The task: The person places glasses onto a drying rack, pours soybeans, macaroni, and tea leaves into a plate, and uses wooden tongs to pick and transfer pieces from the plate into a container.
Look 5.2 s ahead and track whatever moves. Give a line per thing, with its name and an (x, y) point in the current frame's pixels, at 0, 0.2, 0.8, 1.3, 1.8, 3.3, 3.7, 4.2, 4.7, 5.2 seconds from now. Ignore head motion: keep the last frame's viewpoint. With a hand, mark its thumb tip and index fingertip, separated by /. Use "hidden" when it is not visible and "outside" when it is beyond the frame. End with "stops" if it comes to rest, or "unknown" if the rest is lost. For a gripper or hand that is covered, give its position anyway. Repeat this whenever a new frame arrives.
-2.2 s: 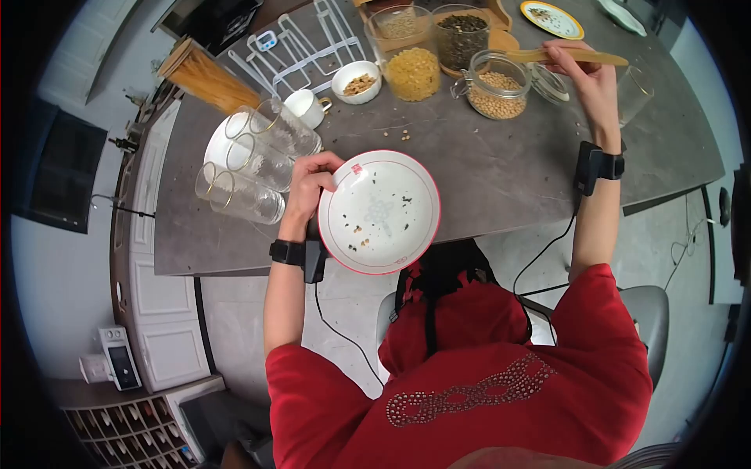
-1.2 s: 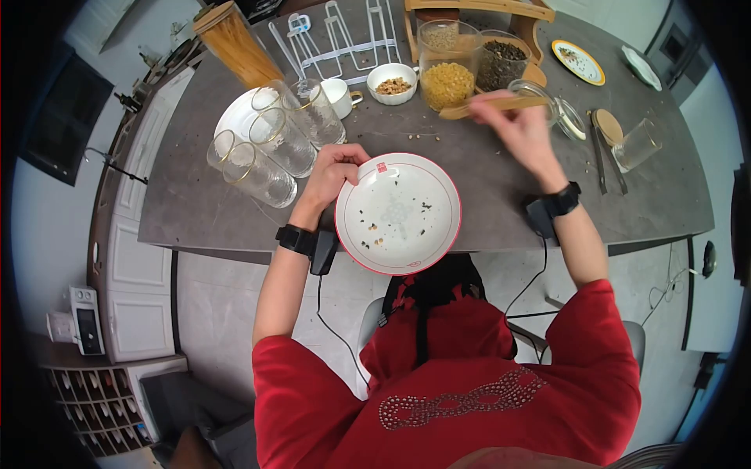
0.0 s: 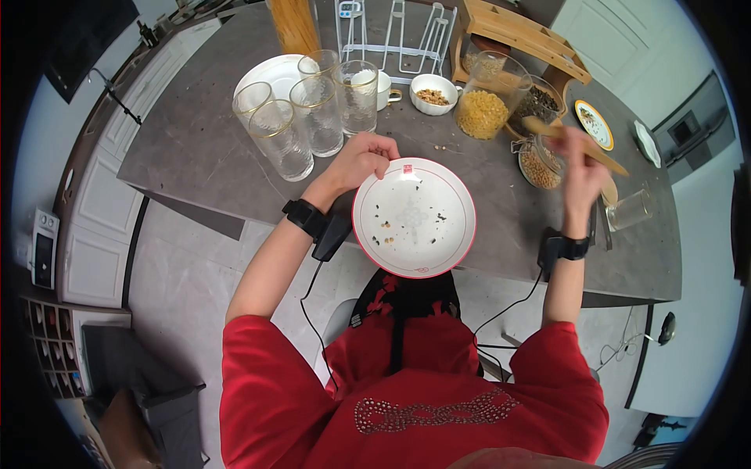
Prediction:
wooden tongs: (575, 144) (621, 163) (488, 141) (607, 151) (494, 146) (479, 145) (598, 153) (457, 188) (438, 197) (607, 156)
right hand: (570, 132)/(563, 127) (618, 145)/(610, 144) (471, 141)/(471, 137) (606, 133)/(594, 135) (484, 138)/(479, 134) (463, 144)/(462, 137) (594, 138)/(589, 132) (442, 192)/(432, 184) (418, 213)/(412, 207) (604, 139)/(598, 137)

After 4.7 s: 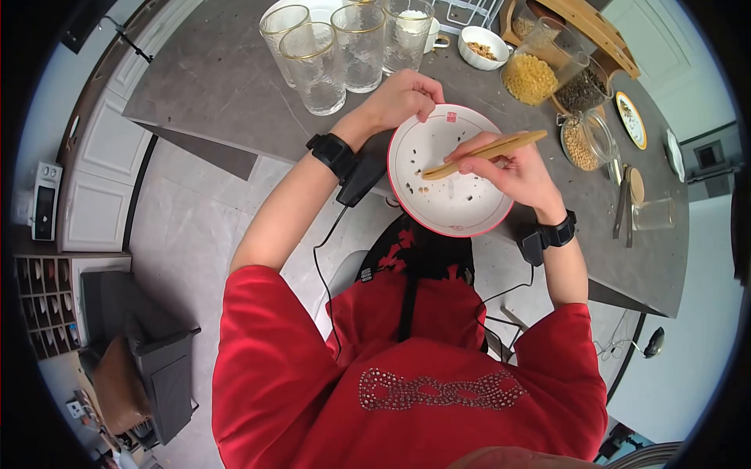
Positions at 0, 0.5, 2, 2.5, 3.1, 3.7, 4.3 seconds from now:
wooden tongs: (485, 154) (648, 154) (649, 158) (485, 169) (483, 167) (646, 154) (481, 161)
right hand: (461, 167)/(455, 159) (649, 137)/(642, 133) (653, 144)/(641, 141) (462, 189)/(452, 168) (461, 186)/(454, 174) (650, 138)/(638, 137) (459, 179)/(449, 161)

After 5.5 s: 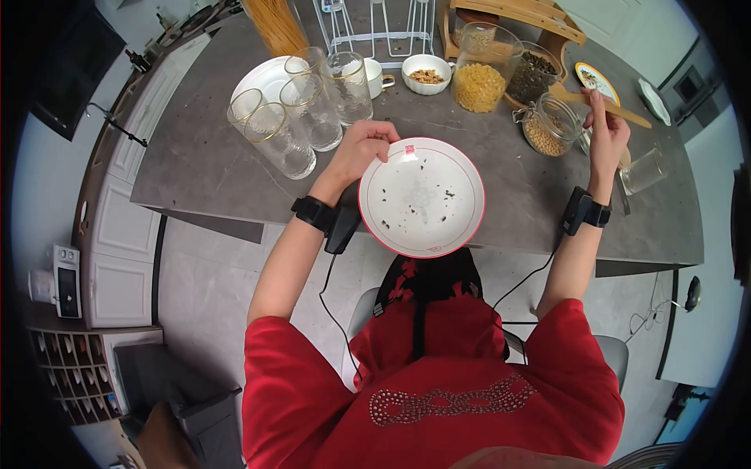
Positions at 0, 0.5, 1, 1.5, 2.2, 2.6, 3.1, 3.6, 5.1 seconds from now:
white plate with red rim: (421, 198) (431, 192) (444, 178) (451, 172) stops
wooden tongs: (602, 107) (576, 108) (488, 147) (489, 147) (623, 109) (631, 116) (630, 114) (607, 172) hidden
left hand: (382, 156)/(394, 153) (412, 145)/(408, 155) (424, 131)/(421, 140) (432, 130)/(429, 133) (434, 124)/(433, 124) (432, 123)/(432, 124) (432, 125)/(432, 125) (430, 123)/(432, 124) (402, 181)/(392, 133)
right hand: (593, 93)/(586, 88) (554, 94)/(552, 97) (479, 157)/(472, 143) (469, 162)/(467, 155) (603, 87)/(604, 85) (611, 108)/(634, 105) (629, 126)/(630, 115) (619, 165)/(612, 159) (560, 184)/(586, 185)

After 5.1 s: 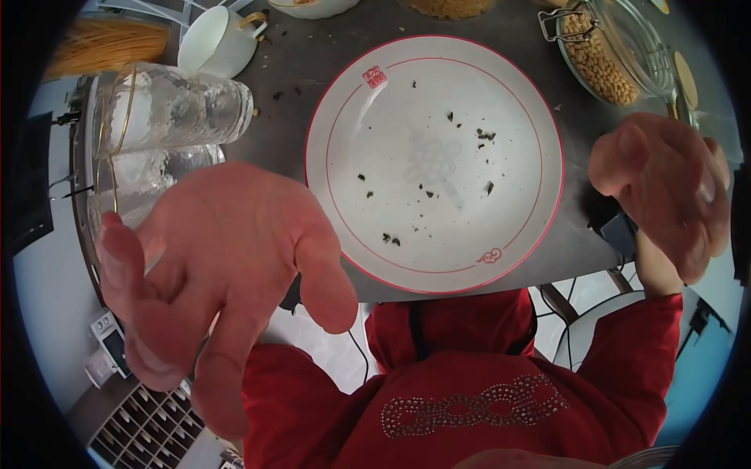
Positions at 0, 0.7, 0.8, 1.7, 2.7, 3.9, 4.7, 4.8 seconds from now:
left hand: (304, 341)/(194, 401) (268, 253)/(171, 316) (263, 237)/(163, 310) (289, 338)/(198, 353) (315, 341)/(243, 332) (354, 382)/(307, 406) (239, 158)/(149, 201) (262, 100)/(201, 86)
right hand: (632, 150)/(684, 197) (644, 198)/(684, 209) (633, 171)/(675, 175) (546, 210)/(562, 169) (425, 65)/(400, 52) (496, 98)/(488, 86) (517, 83)/(508, 60) (529, 93)/(524, 74)

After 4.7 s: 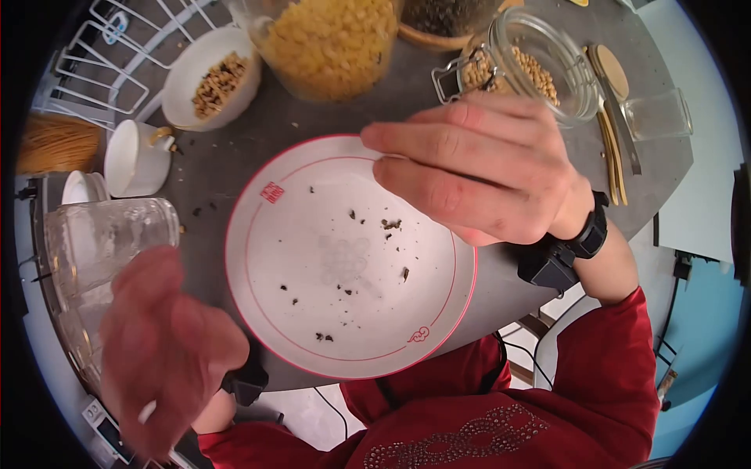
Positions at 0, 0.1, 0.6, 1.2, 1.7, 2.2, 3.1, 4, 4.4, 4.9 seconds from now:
clip-top glass jar of soybeans: (526, 73) (526, 73) (526, 73) (526, 73) (526, 73) (526, 73) (526, 73) (584, 117) (577, 109) (553, 96)
left hand: (174, 344)/(130, 411) (173, 284)/(119, 319) (186, 243)/(182, 239) (196, 278)/(218, 265) (193, 273)/(211, 263) (180, 254)/(208, 238) (199, 201)/(236, 181) (196, 174)/(233, 155) (193, 173)/(227, 132) (580, 184)/(655, 89)
right hand: (420, 183)/(404, 165) (434, 193)/(423, 181) (498, 181)/(480, 171) (609, 123)/(607, 113) (630, 42)/(618, 23) (619, 35)/(612, 38) (582, 34)/(592, 35) (625, 111)/(621, 29) (628, 143)/(597, 42) (605, 97)/(566, 55)

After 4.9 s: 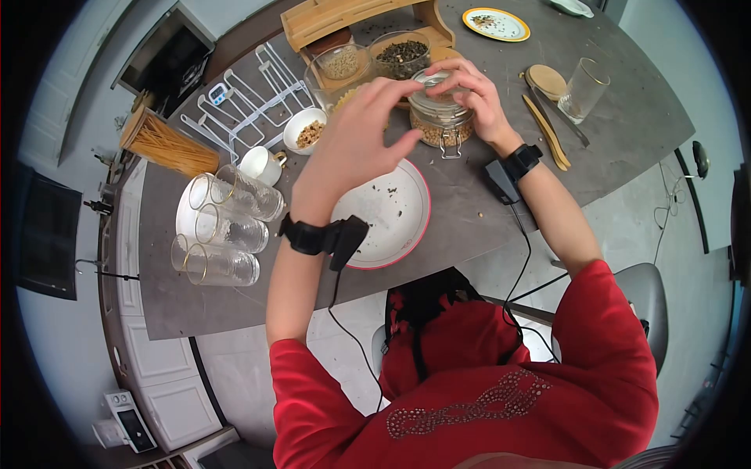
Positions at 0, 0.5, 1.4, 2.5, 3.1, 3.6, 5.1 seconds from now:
clip-top glass jar of soybeans: (442, 113) (438, 107) (437, 105) (437, 108) (429, 98) (430, 104) (437, 101)
left hand: (415, 133)/(417, 90) (454, 166)/(454, 112) (453, 138)/(457, 111) (454, 123)/(452, 113) (443, 120)/(449, 112) (452, 142)/(441, 124) (454, 127)/(451, 118)

